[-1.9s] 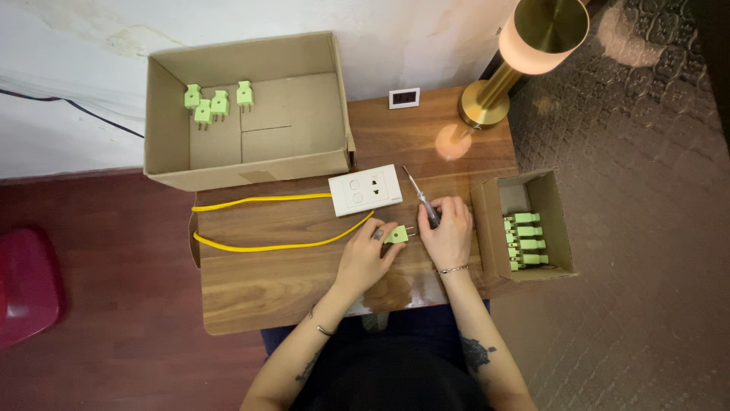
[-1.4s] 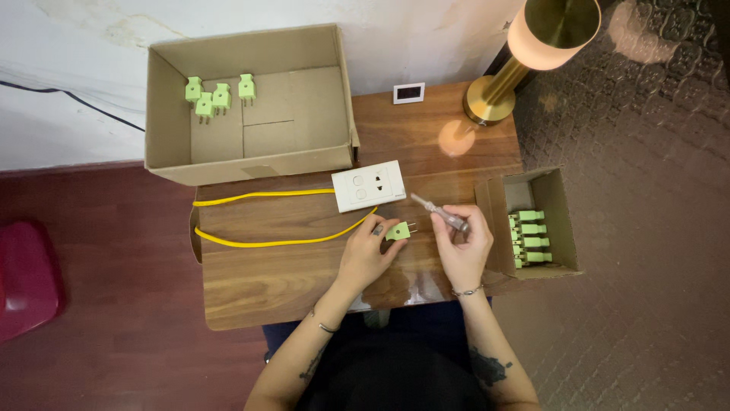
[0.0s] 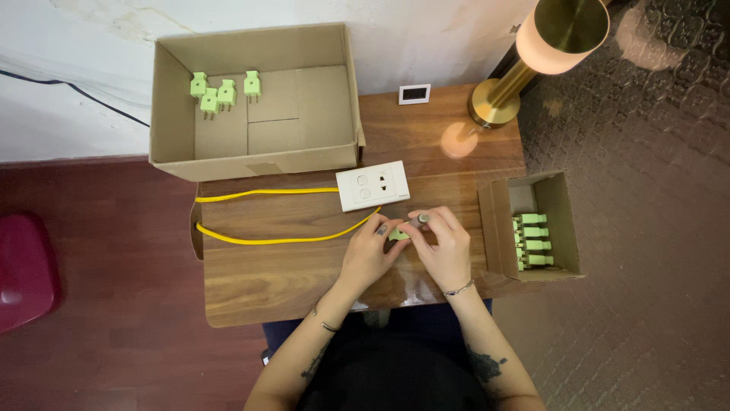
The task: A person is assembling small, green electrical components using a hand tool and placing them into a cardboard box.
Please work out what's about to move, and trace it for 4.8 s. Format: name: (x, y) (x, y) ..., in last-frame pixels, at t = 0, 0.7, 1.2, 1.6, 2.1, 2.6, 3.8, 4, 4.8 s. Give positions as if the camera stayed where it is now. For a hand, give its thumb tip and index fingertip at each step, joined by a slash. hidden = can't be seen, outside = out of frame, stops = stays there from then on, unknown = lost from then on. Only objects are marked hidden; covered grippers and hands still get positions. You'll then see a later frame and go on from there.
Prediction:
right hand: (402, 223)/(410, 221) (409, 230)/(396, 216) (402, 230)/(417, 221) (410, 227)/(416, 224) (395, 239)/(405, 220) (412, 230)/(397, 212) (395, 244)/(404, 229) (398, 239)/(402, 228) (399, 239)/(405, 227)

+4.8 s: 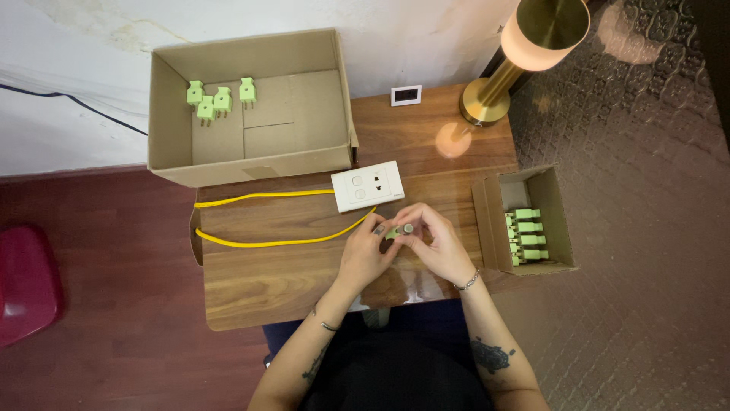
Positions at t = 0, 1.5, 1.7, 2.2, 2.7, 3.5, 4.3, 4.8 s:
tester screwdriver: (406, 228) (407, 228) (407, 229) (406, 221) (428, 213) (433, 190) stops
right hand: (394, 236)/(400, 224) (389, 243)/(390, 212) (392, 237)/(398, 223) (396, 236)/(398, 209) (423, 212)/(421, 201) (434, 213)/(432, 208) (422, 224)/(417, 219) (408, 241)/(407, 225)

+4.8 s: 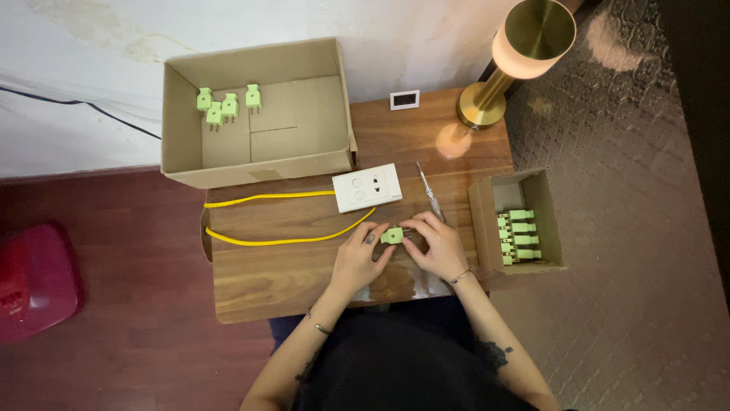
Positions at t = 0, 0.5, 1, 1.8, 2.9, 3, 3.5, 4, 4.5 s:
green plug cover: hidden hidden (394, 234) (404, 218) (405, 217) (408, 213) stops
right hand: (403, 240)/(402, 226) (399, 245)/(399, 229) (401, 243)/(401, 227) (413, 225)/(412, 214) (413, 223)/(408, 216) (417, 220)/(411, 214) (418, 220)/(411, 215) (412, 234)/(409, 232) (413, 231)/(411, 231)

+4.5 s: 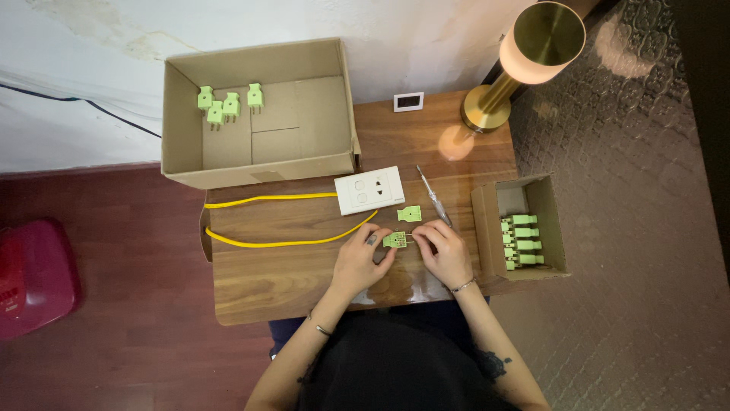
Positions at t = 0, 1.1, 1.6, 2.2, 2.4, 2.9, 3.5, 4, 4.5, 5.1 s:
left hand: (391, 252)/(390, 235) (392, 252)/(391, 235) (392, 252)/(391, 235) (392, 253)/(391, 236) (392, 253)/(391, 237) (384, 246)/(384, 233) (375, 231)/(373, 226) (383, 246)/(384, 247) (379, 245)/(382, 246) (378, 241)/(380, 244)
right hand: (416, 235)/(414, 234) (410, 241)/(410, 237) (412, 246)/(409, 242) (418, 234)/(415, 231) (417, 234)/(414, 231) (405, 247)/(405, 234) stops

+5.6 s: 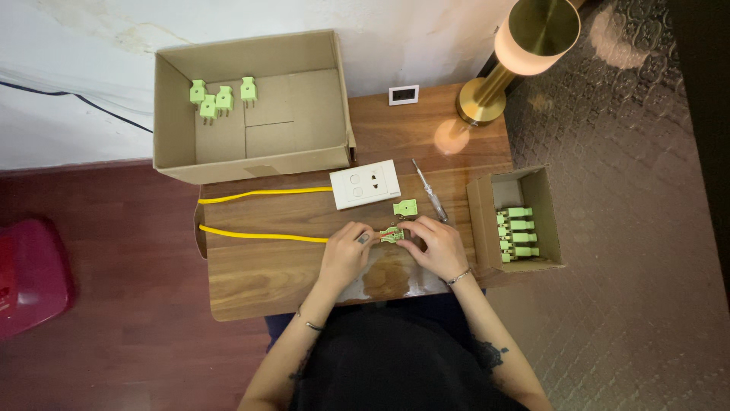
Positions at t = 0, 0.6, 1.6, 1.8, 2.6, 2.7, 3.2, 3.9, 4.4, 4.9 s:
metal plug pin: hidden hidden (407, 223) (408, 228) (400, 237) stops
right hand: (399, 242)/(399, 228) (398, 243)/(400, 227) (416, 227)/(414, 225) (413, 231)/(412, 229) (415, 238)/(405, 239) (416, 238)/(405, 239) (414, 239)/(405, 241) (416, 227)/(412, 223) (414, 221)/(411, 220) (409, 230)/(407, 229)

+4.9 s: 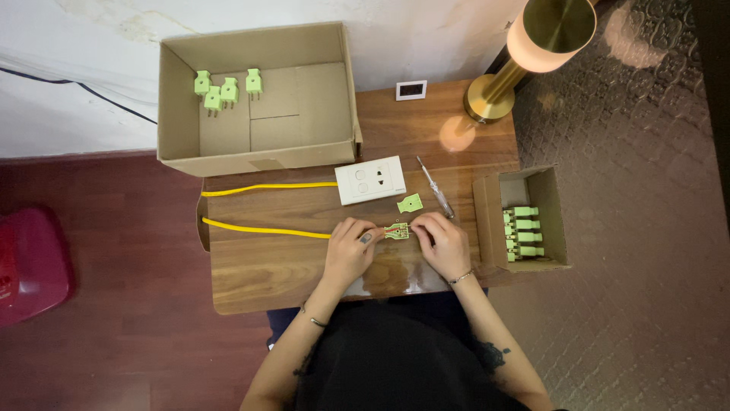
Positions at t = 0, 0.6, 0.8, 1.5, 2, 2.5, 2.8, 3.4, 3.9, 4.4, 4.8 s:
green plug cover: (411, 203) (411, 203) (411, 203) (411, 203) (411, 203) (411, 203) (411, 203) (407, 204) (416, 205) (416, 204) (410, 220)
right hand: (414, 227)/(412, 226) (415, 228)/(411, 228) (407, 232)/(407, 230) (406, 234)/(406, 230) (405, 234)/(406, 229) (405, 234)/(405, 229) (405, 232)/(405, 227) (416, 214)/(408, 202) (423, 213)/(417, 200) (418, 216)/(422, 197) (411, 232)/(411, 211)

